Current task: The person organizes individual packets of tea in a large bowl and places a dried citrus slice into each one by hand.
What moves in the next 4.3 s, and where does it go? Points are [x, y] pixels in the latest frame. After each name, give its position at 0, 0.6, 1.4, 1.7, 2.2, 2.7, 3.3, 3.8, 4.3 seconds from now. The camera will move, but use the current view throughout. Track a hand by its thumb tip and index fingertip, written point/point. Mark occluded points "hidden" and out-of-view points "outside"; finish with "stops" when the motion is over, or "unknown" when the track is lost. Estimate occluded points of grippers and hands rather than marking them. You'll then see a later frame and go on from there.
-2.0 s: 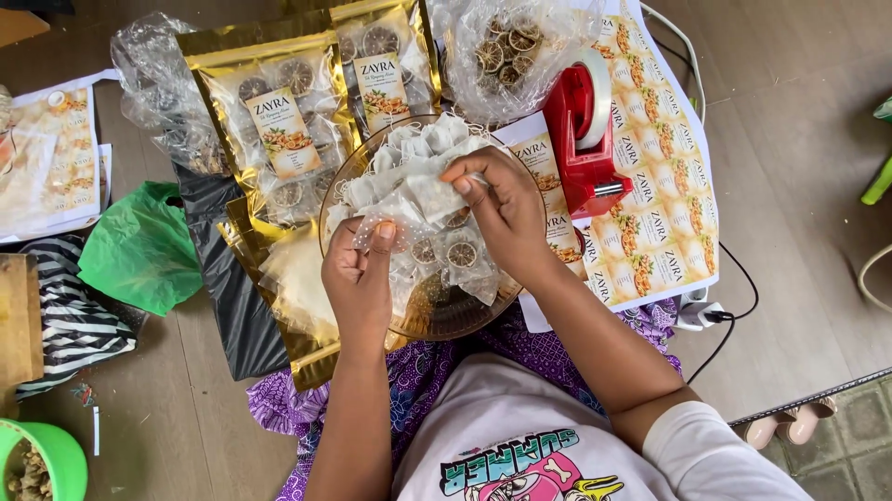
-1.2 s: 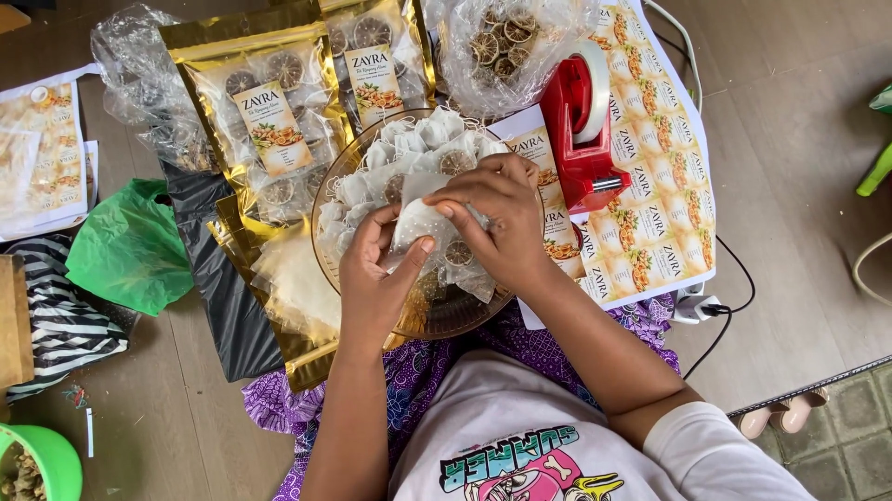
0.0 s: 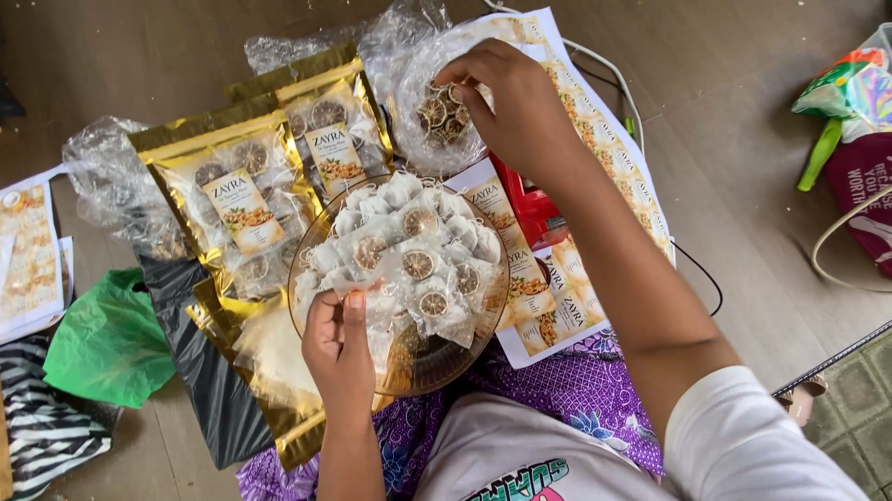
clear dotted plastic sachet: [374, 305] [385, 294] [385, 295] [386, 293] [380, 293] [362, 288] [371, 290] stops
dried citrus slice: hidden hidden hidden hidden [445, 116] [385, 216] [373, 276] [378, 279] [374, 286]
left hand: [360, 300]/[362, 290] [367, 297]/[368, 287] [374, 299]/[375, 292] [371, 297]/[373, 290] [363, 296]/[366, 288] [346, 293]/[358, 291] [344, 292]/[355, 277] [348, 289]/[359, 263] [344, 301]/[350, 260]
right hand: [465, 92]/[445, 84] [468, 139]/[467, 115] [466, 99]/[452, 88] [469, 96]/[457, 90] [474, 106]/[449, 101] [416, 211]/[390, 207] [383, 265]/[375, 258] [381, 267]/[377, 259] [368, 303]/[360, 274]

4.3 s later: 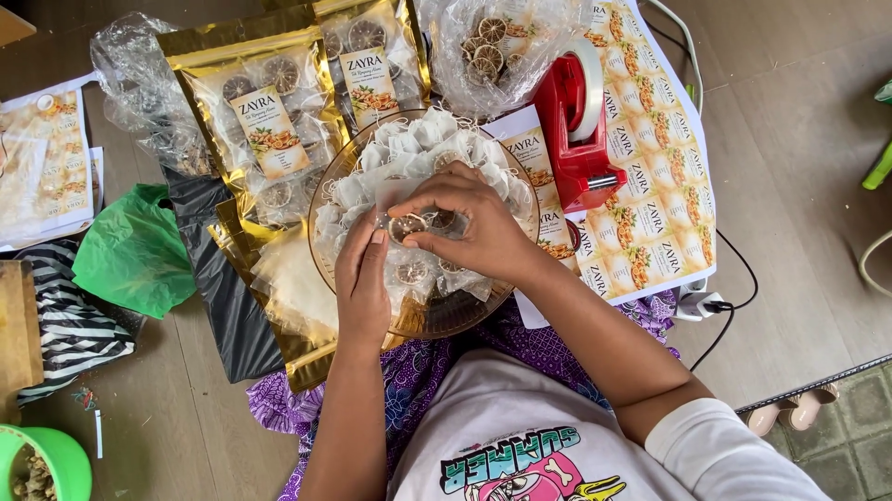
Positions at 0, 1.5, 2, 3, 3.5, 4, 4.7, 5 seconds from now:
dried citrus slice: [407, 227] [389, 240] [408, 233] [405, 238] [402, 238] [399, 239] [402, 239] [405, 243]
left hand: [374, 241]/[383, 200] [367, 224]/[382, 205] [374, 225]/[382, 202] [388, 226]/[395, 202] stops
right hand: [399, 243]/[395, 213] [397, 237]/[402, 202] [425, 216]/[432, 171] [411, 234]/[419, 212] [413, 233]/[418, 218] [415, 232]/[420, 214] [417, 231]/[422, 213] [417, 230]/[429, 226]

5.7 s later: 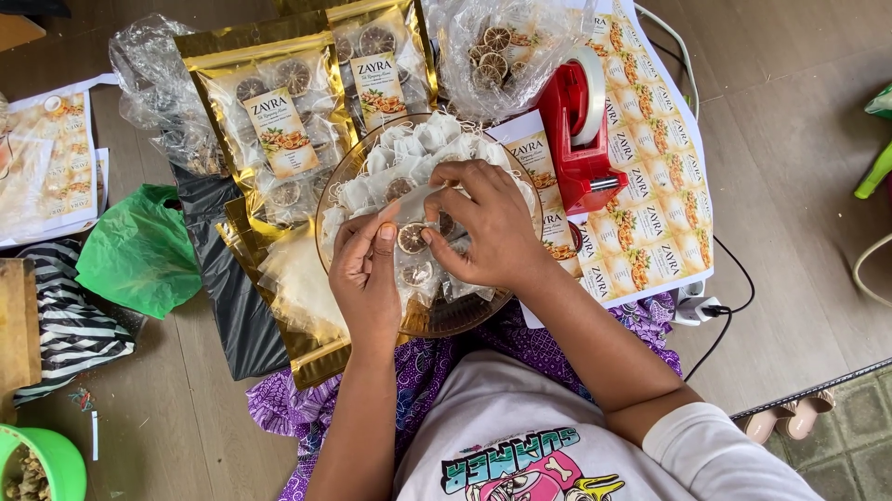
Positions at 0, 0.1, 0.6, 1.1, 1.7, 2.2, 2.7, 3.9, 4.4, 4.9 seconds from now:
clear dotted plastic sachet: [411, 231] [412, 231] [412, 230] [411, 233] [412, 229] [413, 227] [416, 230] [432, 243] [439, 243] [424, 234]
white tea bag: [411, 246] [412, 247] [411, 247] [411, 248] [413, 242] [415, 240] [415, 242] [435, 250] [441, 250] [427, 239]
dried citrus slice: [413, 237] [415, 237] [415, 226] [414, 240] [413, 233] [416, 230] [417, 234] [435, 243] [440, 241] [424, 232]
left hand: [390, 228]/[394, 203] [393, 228]/[397, 203] [389, 229]/[394, 206] [392, 229]/[397, 206] [384, 229]/[391, 209] [386, 228]/[389, 211] [395, 227]/[398, 205] [401, 233]/[408, 228] [400, 240]/[423, 241] [417, 239]/[409, 219]
right hand: [425, 227]/[432, 213] [424, 228]/[431, 214] [422, 235]/[426, 211] [423, 231]/[422, 219] [438, 210]/[446, 182] [440, 200]/[428, 206] [437, 223]/[428, 209] [451, 210]/[448, 212] stops

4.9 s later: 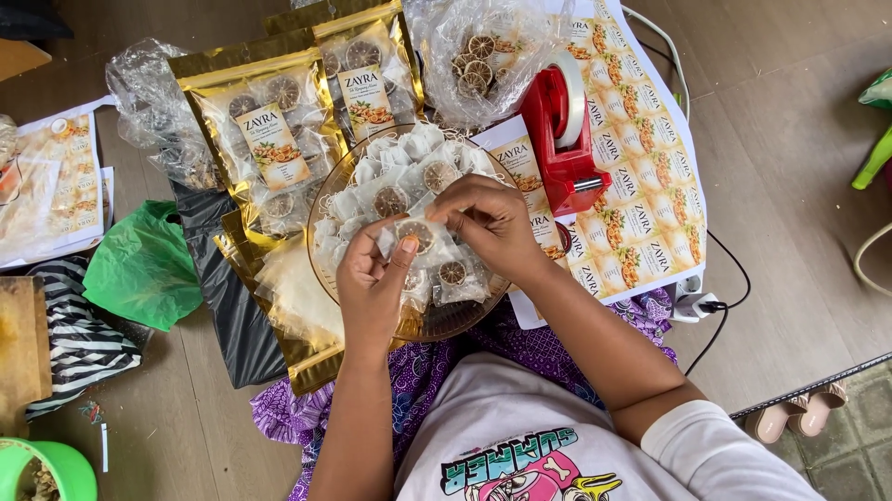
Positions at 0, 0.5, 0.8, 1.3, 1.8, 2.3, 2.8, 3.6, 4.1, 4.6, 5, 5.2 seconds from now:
left hand: [407, 244]/[400, 225] [388, 235]/[396, 231] [415, 245]/[410, 242] [414, 257]/[402, 255] [412, 258]/[400, 251] [415, 257]/[403, 252] [415, 255]/[402, 252] [416, 246]/[402, 286] [406, 256]/[415, 238] [400, 251]/[415, 240] [402, 249]/[424, 256] [394, 249]/[415, 257]
right hand: [439, 212]/[434, 216] [427, 230]/[434, 220] [422, 232]/[432, 221] [622, 176]/[621, 161] [615, 170]/[606, 181] [603, 203]/[603, 210] [592, 208]/[597, 212] [473, 254]/[473, 244] [435, 239]/[454, 225] [429, 243]/[457, 222] [429, 217]/[427, 207] [431, 222]/[426, 211]

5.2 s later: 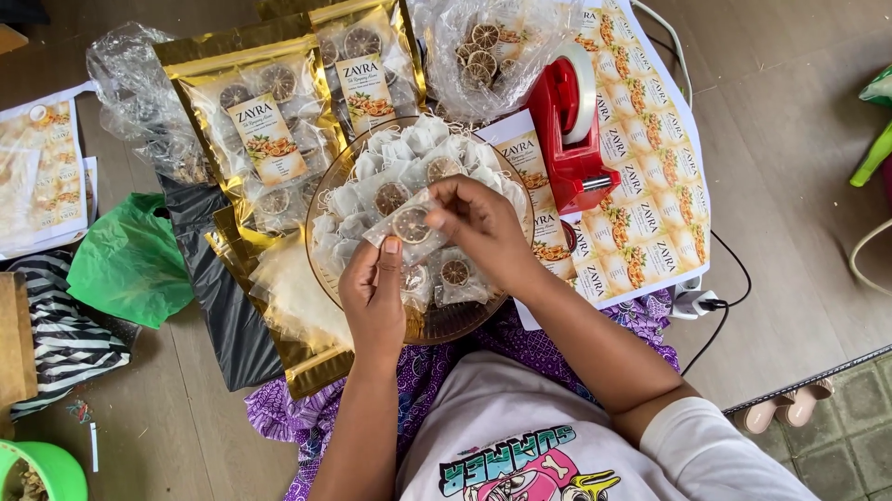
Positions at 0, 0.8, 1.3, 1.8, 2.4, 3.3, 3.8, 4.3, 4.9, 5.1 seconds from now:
clear dotted plastic sachet: [410, 225] [412, 236] [414, 229] [418, 208] [413, 224] [420, 234] [458, 170] [451, 183] [448, 200] [443, 209]
white tea bag: [411, 228] [412, 239] [414, 232] [420, 211] [415, 227] [420, 236] [458, 173] [452, 186] [449, 203] [443, 211]
dried citrus slice: [413, 224] [412, 236] [415, 228] [421, 208] [416, 224] [420, 234] [460, 172] [452, 184] [448, 200] [444, 209]
left hand: [388, 244]/[409, 252] [385, 243]/[390, 249] [379, 239]/[390, 251] [383, 236]/[367, 209] [383, 240]/[390, 247] [355, 245]/[308, 212] [389, 231]/[337, 191] [414, 232]/[397, 193] [360, 254]/[327, 215] [374, 253]/[338, 217]
right hand: [426, 216]/[421, 206] [431, 233]/[440, 223] [434, 228]/[443, 218] [443, 204]/[448, 199] [425, 227]/[435, 214] [439, 217]/[437, 179] [468, 170]/[491, 133] [458, 181]/[473, 148] [454, 199]/[449, 155] [431, 232]/[418, 180]

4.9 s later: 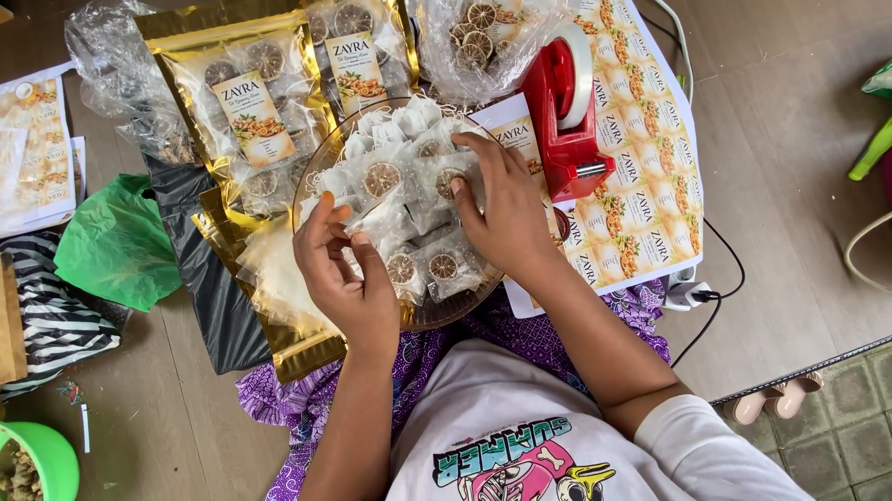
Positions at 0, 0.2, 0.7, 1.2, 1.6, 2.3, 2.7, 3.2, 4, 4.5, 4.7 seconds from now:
clear dotted plastic sachet: [450, 184] [443, 192] [402, 222] stops
white tea bag: [450, 186] [444, 195] [410, 220] [410, 220] [410, 220] [410, 220] [410, 220] hidden hidden hidden hidden
dried citrus slice: [450, 184] [445, 192] [402, 221] stops
clear dotted plastic sachet: hidden hidden hidden [282, 261] [282, 261] [284, 254] [293, 257] [339, 282] [385, 219] [389, 211] [375, 211]
left hand: [359, 236]/[325, 194] [373, 236]/[336, 197] [335, 240]/[309, 210] [298, 256]/[271, 238] [280, 239]/[271, 250] [283, 258]/[245, 232] [275, 257]/[248, 224] [260, 255]/[224, 228] [371, 221]/[376, 210] [381, 222]/[369, 209] [359, 224]/[360, 218]
right hand: [456, 182]/[453, 135] [433, 216]/[421, 160] [442, 200]/[429, 172] [427, 207]/[415, 183] [428, 209]/[418, 183] [324, 307]/[324, 282] [328, 282]/[338, 281] [364, 246]/[356, 251] [406, 200]/[397, 188] [397, 216]/[404, 209] [396, 207]/[396, 202]

